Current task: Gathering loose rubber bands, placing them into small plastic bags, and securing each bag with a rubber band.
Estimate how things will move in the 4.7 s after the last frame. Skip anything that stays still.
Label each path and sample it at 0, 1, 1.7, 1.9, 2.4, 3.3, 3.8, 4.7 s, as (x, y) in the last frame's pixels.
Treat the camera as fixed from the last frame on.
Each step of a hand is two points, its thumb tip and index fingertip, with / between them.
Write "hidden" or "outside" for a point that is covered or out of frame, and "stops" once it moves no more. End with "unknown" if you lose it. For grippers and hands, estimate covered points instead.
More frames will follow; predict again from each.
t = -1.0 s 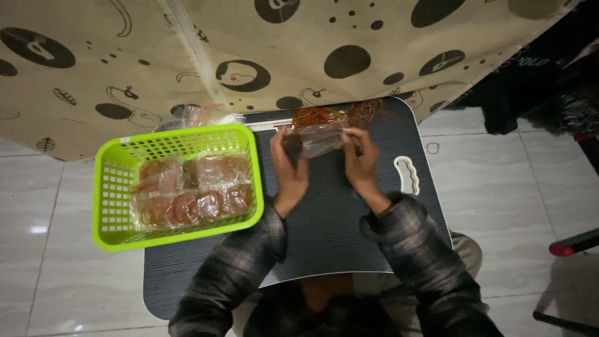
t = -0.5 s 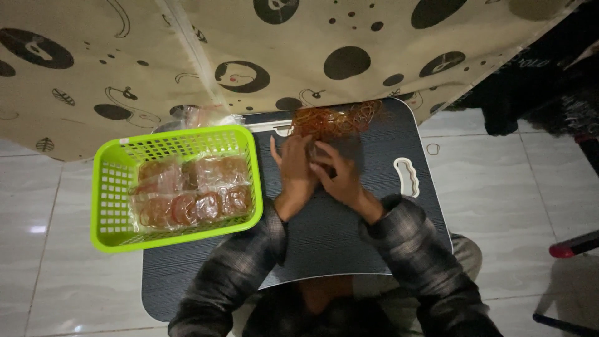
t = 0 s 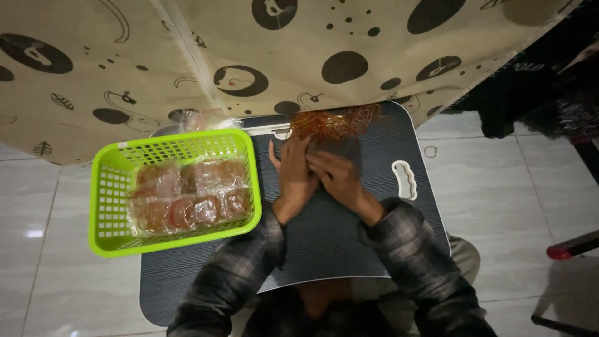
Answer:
small clear plastic bag: (309, 153) (299, 157) (295, 157) stops
thin brown rubber band: hidden hidden (365, 129) (332, 160) (326, 175) stops
thin brown rubber band: hidden hidden hidden hidden hidden (360, 145) (350, 171) hidden
left hand: (312, 170)/(309, 140) (311, 154)/(302, 141) (309, 152)/(297, 140) stops
right hand: (310, 164)/(305, 157) (350, 138)/(351, 139) (367, 127)/(366, 127) (335, 157)/(335, 159) (330, 170)/(327, 166) (363, 151)/(362, 150) (351, 171)/(350, 169) (356, 149)/(357, 148)

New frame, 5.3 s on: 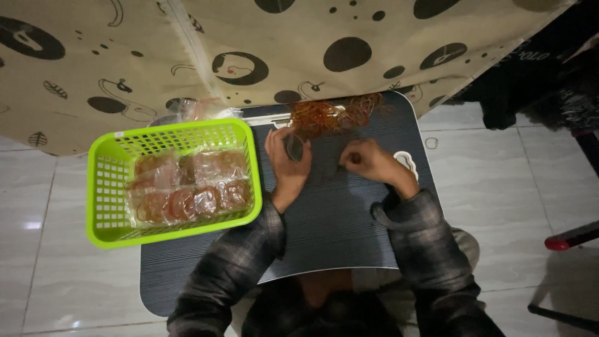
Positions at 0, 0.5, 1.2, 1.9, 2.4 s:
dark rubber band: hidden hidden (363, 126) (344, 162) (346, 163)
right hand: (343, 165)/(342, 164) (349, 148)/(351, 142) (364, 125)/(365, 127) (349, 172)/(347, 171) (364, 134)/(365, 112)

